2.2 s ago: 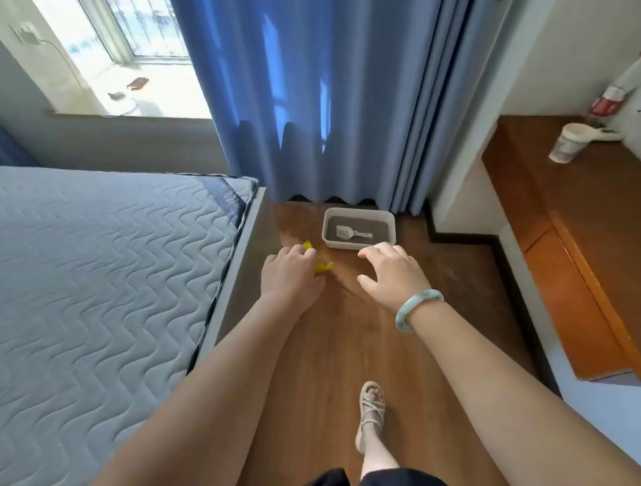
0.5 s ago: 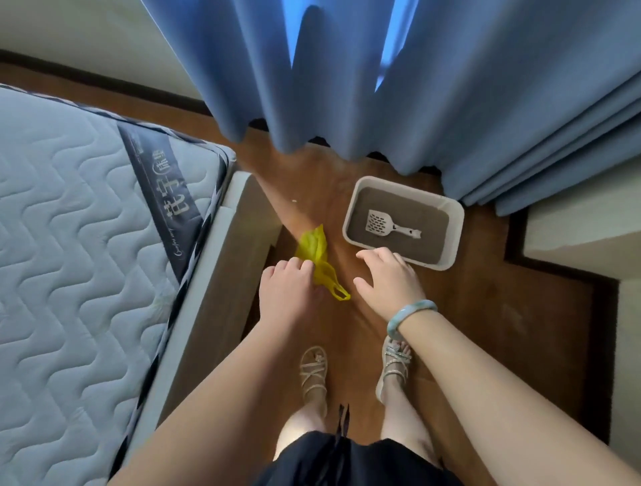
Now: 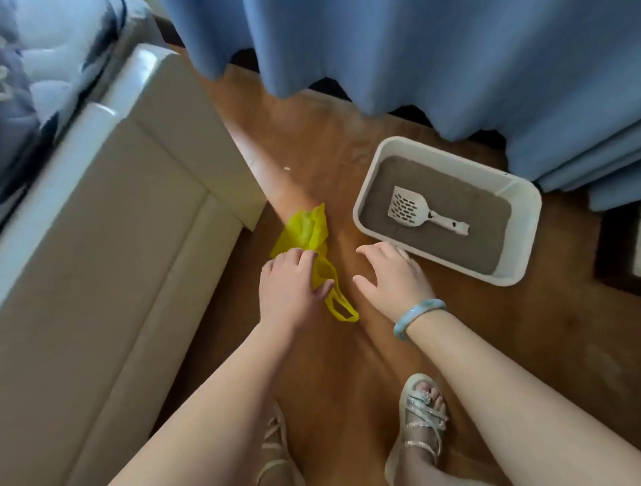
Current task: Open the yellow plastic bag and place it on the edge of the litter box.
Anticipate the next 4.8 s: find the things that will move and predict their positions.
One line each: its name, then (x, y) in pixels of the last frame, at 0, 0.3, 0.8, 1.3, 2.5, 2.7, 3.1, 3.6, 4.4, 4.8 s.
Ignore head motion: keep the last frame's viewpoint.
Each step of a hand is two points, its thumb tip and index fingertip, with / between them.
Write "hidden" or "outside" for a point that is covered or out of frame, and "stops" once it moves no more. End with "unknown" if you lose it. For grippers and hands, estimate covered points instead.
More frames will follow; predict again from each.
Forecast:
yellow plastic bag: (314, 251) (314, 251) (311, 265) (324, 255) (312, 266) (320, 266) (357, 272) (409, 288) (400, 285) (402, 286)
left hand: (333, 276)/(314, 251) (324, 271)/(316, 243) (304, 250)/(303, 246) (319, 252)/(316, 247) (326, 225)/(319, 231) (336, 223)/(326, 233) (364, 254)/(367, 250) (409, 270)/(420, 272) (411, 262)/(391, 234) (392, 267)/(396, 232)
right hand: (356, 273)/(357, 247) (333, 268)/(332, 248) (310, 262)/(316, 243) (344, 246)/(344, 241) (322, 274)/(329, 249) (349, 275)/(327, 254) (406, 259)/(396, 254) (435, 274)/(445, 266) (412, 277)/(412, 242) (432, 288)/(412, 250)

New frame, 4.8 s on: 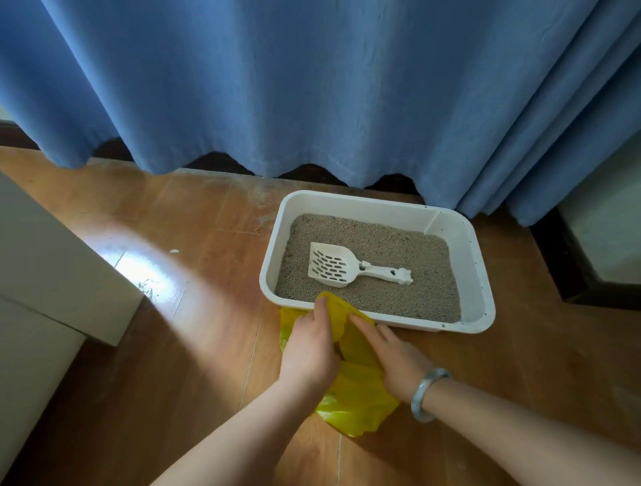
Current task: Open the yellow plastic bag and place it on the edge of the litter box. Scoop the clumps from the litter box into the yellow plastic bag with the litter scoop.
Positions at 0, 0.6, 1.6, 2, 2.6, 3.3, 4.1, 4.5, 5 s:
yellow plastic bag: (351, 371) (384, 392) (334, 378) (329, 394) (328, 379) (338, 378) stops
white slotted litter scoop: (354, 267) (354, 267) (354, 267) (354, 267) (354, 267) (354, 267) (351, 264) (354, 266) (401, 271)
left hand: (325, 343)/(319, 290) (353, 348)/(341, 328) (303, 391)/(314, 343) (311, 373)/(317, 359) (265, 433)/(277, 348) (318, 348)/(312, 315) (296, 296)/(272, 272) (311, 286)/(279, 260) (334, 297)/(286, 258)
right hand: (393, 361)/(347, 311) (387, 338)/(384, 318) (388, 411)/(361, 332) (367, 389)/(350, 355) (359, 400)/(364, 326) (341, 373)/(333, 333) (343, 278)/(355, 252) (361, 268)/(364, 258) (413, 266)/(409, 264)

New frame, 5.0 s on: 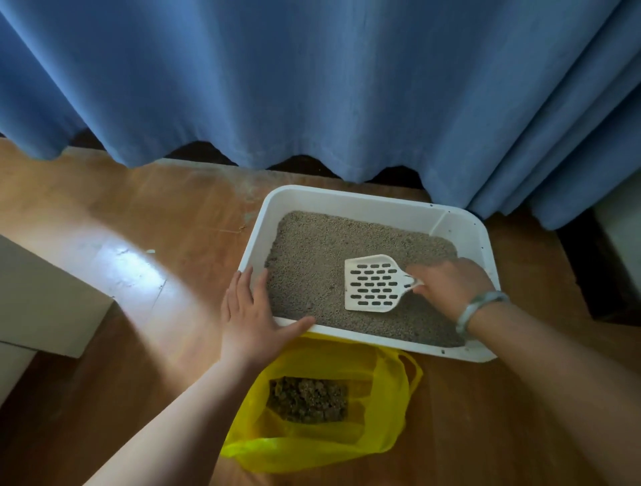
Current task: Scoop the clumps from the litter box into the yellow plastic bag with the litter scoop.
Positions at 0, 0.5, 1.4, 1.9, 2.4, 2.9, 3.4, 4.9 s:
white slotted litter scoop: (397, 283) (348, 292) (330, 271) (341, 270) (352, 275) (394, 275) (453, 286) (313, 270)
left hand: (313, 315)/(263, 266) (304, 318)/(244, 261) (303, 313)/(233, 262) (305, 312)/(236, 262) (302, 311)/(236, 264) (313, 308)/(253, 261) (344, 314)/(289, 269) (284, 288)/(234, 252)
right hand: (411, 278)/(406, 274) (359, 286)/(363, 287) (343, 280)/(342, 265) (355, 276)/(353, 264) (363, 281)/(361, 272) (405, 274)/(405, 276) (472, 283)/(469, 284) (328, 274)/(336, 271)

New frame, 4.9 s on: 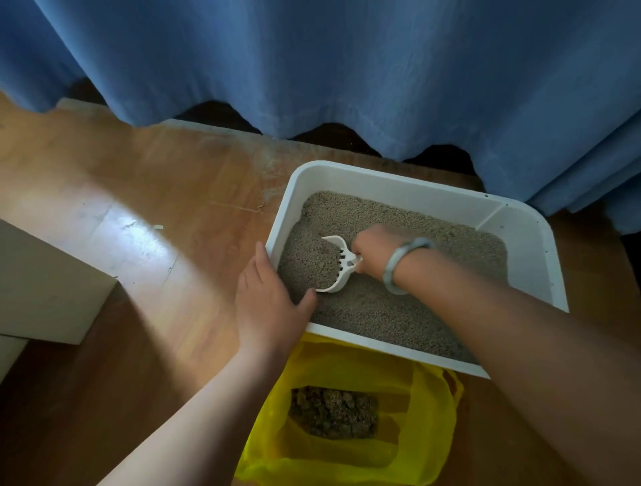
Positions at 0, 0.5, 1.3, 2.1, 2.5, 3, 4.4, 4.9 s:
white slotted litter scoop: (344, 263) (352, 273) (382, 269) (392, 282) (402, 298) (405, 352) (408, 274) (420, 244)
left hand: (312, 284)/(256, 238) (324, 289)/(259, 240) (335, 316)/(262, 252) (326, 313)/(262, 250) (311, 311)/(261, 251) (299, 323)/(259, 265) (310, 292)/(260, 245) (302, 258)/(271, 216)
right hand: (360, 269)/(370, 266) (361, 281)/(357, 265) (396, 278)/(392, 264) (405, 299)/(402, 285) (417, 320)/(409, 303) (426, 383)/(415, 356) (416, 287)/(413, 268) (433, 250)/(440, 244)

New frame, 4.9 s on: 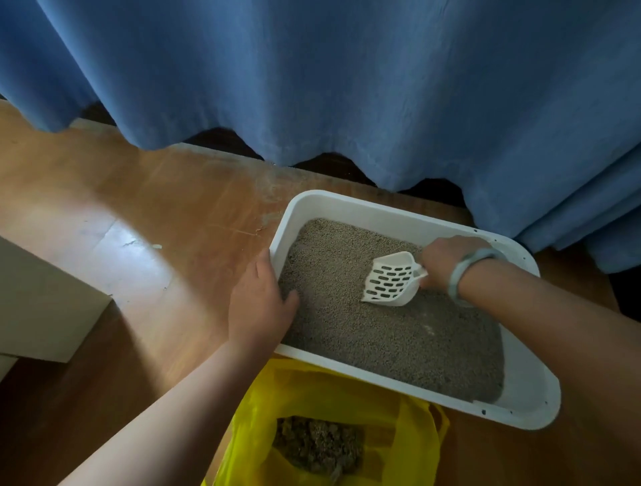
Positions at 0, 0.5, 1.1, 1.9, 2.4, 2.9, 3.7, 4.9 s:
white slotted litter scoop: (411, 275) (355, 263) (345, 265) (369, 278) (376, 292) (396, 306) (365, 429) (371, 409)
left hand: (295, 285)/(266, 243) (278, 279)/(261, 238) (280, 276)/(262, 245) (282, 292)/(258, 264) (300, 327)/(256, 270) (297, 333)/(254, 274) (290, 337)/(252, 283) (295, 336)/(252, 283)
right hand: (423, 282)/(430, 276) (368, 269)/(376, 267) (353, 277)/(348, 260) (377, 294)/(377, 282) (390, 309)/(384, 297) (415, 336)/(401, 314) (398, 444)/(380, 412) (390, 463)/(385, 407)

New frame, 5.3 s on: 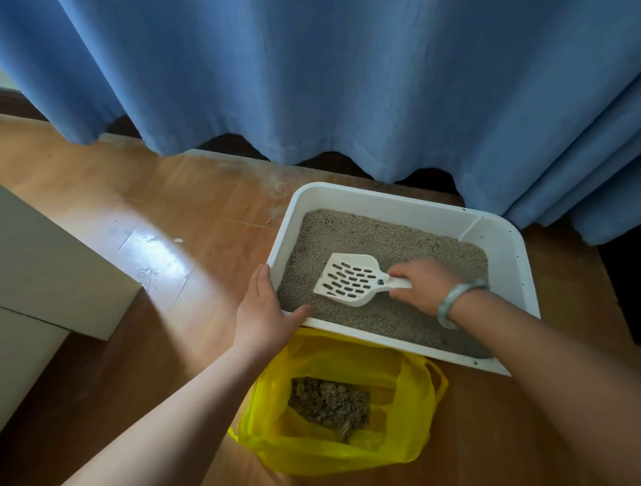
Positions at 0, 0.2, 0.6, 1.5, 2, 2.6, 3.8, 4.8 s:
white slotted litter scoop: (373, 282) (347, 264) (335, 260) (387, 290) (494, 289) (503, 317) (459, 297) (429, 250)
left hand: (308, 301)/(264, 258) (304, 299)/(265, 255) (302, 302)/(264, 255) (296, 301)/(261, 263) (346, 311)/(304, 268) (402, 334)/(376, 313) (401, 338)/(390, 346) (392, 321)/(387, 333)
right hand: (387, 286)/(386, 282) (363, 262)/(366, 263) (353, 264)/(353, 264) (409, 306)/(399, 293) (524, 283)/(521, 281) (516, 301)/(513, 294) (477, 311)/(484, 302) (443, 253)/(444, 253)

